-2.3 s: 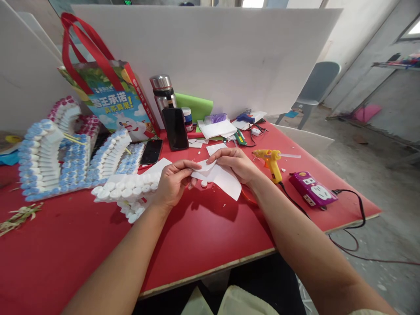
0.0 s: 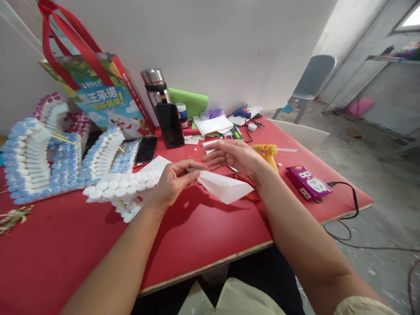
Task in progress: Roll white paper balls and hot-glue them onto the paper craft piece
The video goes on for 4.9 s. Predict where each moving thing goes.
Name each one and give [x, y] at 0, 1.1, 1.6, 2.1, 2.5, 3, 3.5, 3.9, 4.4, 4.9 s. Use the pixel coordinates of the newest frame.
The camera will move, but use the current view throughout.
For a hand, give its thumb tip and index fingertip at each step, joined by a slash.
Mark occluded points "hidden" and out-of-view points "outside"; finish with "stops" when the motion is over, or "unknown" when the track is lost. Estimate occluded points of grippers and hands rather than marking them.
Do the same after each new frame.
white tissue paper sheet: [222, 186] [227, 181] [200, 168] [204, 171] [203, 172] [196, 169] [200, 169] [220, 186] [222, 187] [210, 185]
left hand: [202, 173]/[205, 168] [201, 171]/[203, 171] [195, 162]/[201, 174] [203, 173]/[202, 185] [204, 175]/[200, 183] [195, 164]/[200, 179] [199, 167]/[198, 177] [198, 169]/[196, 178] [198, 167]/[195, 179] [196, 167]/[193, 176]
right hand: [218, 143]/[207, 150] [202, 168]/[207, 171] [208, 167]/[208, 171] [206, 174]/[207, 177] [207, 172]/[209, 176] [206, 169]/[206, 175] [203, 167]/[206, 169] [201, 169]/[204, 172] [201, 167]/[202, 168] [199, 167]/[200, 171]

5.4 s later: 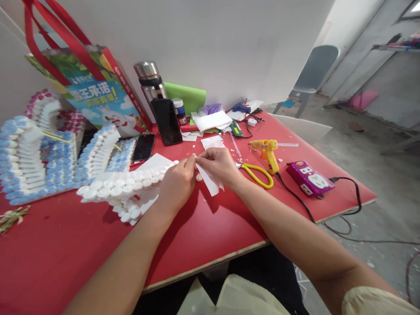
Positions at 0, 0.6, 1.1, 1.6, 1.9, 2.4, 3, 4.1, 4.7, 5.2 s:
white tissue paper sheet: [208, 181] [209, 180] [211, 181] [210, 174] [210, 178] [211, 178] [212, 177] [201, 172] [198, 163] [194, 160]
left hand: [192, 168]/[196, 157] [194, 161]/[200, 157] stops
right hand: [197, 159]/[199, 165] [197, 159]/[196, 163] [198, 159]/[200, 163] [203, 143]/[204, 155] [198, 152]/[195, 160] [193, 157]/[199, 161] [195, 160]/[199, 161] [194, 161]/[197, 168] stops

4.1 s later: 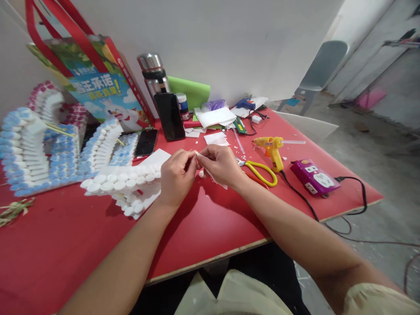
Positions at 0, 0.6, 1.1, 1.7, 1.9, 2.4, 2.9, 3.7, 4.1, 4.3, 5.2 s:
white tissue paper sheet: [205, 168] [201, 158] [198, 156] [217, 170] [219, 171] [212, 174] [214, 172] [199, 157] [211, 163] [213, 166] [207, 170]
left hand: [196, 158]/[199, 159] [200, 158]/[201, 153] [198, 157]/[199, 157] [198, 156]/[199, 156] [198, 156]/[198, 156] [196, 155]/[197, 155] [200, 157]/[202, 154] [200, 158]/[197, 155] stops
right hand: [197, 157]/[200, 163] [198, 159]/[202, 163] [199, 158]/[203, 162] [201, 150]/[202, 161] [199, 154]/[198, 158] [198, 157]/[202, 163] [200, 155]/[203, 160] [203, 158]/[204, 163] [206, 138]/[201, 152] [203, 148]/[196, 158] [196, 156]/[202, 162]

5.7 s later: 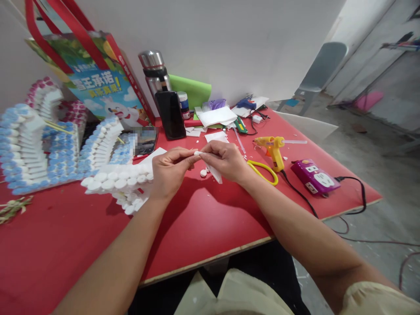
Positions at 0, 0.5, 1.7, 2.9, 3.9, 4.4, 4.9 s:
white tissue paper sheet: [211, 170] [214, 167] [213, 162] [199, 154] [209, 161] [211, 160] [203, 153]
right hand: [200, 155]/[204, 161] [203, 156]/[206, 161] [208, 143]/[199, 156] [205, 157]/[206, 161] [206, 140]/[206, 155] [203, 147]/[202, 158] [200, 154]/[201, 158]

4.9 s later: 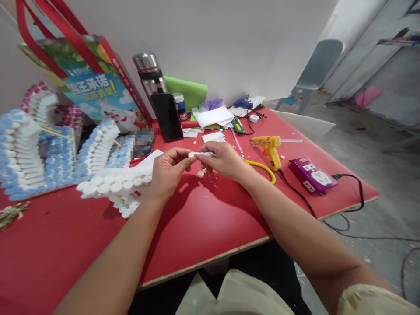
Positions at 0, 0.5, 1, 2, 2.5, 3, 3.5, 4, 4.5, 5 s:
right hand: [196, 156]/[197, 159] [198, 160]/[198, 163] [198, 160]/[199, 164] [205, 141]/[199, 155] [198, 156]/[197, 161] [202, 158]/[201, 162] [201, 161]/[200, 165] [199, 146]/[201, 161] [201, 148]/[202, 160] [197, 158]/[198, 161]

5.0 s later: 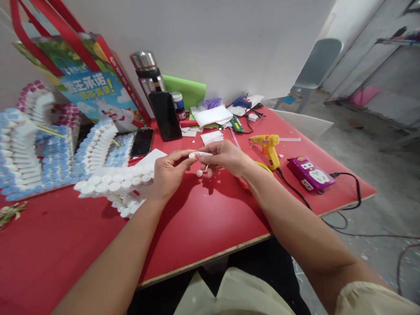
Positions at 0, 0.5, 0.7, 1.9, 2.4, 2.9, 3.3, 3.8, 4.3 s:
right hand: [196, 157]/[196, 160] [206, 162]/[203, 169] [206, 162]/[202, 168] [200, 159]/[203, 162] [199, 161]/[202, 165] [200, 155]/[205, 161] [201, 159]/[204, 164] [203, 158]/[204, 163] [200, 143]/[200, 158]

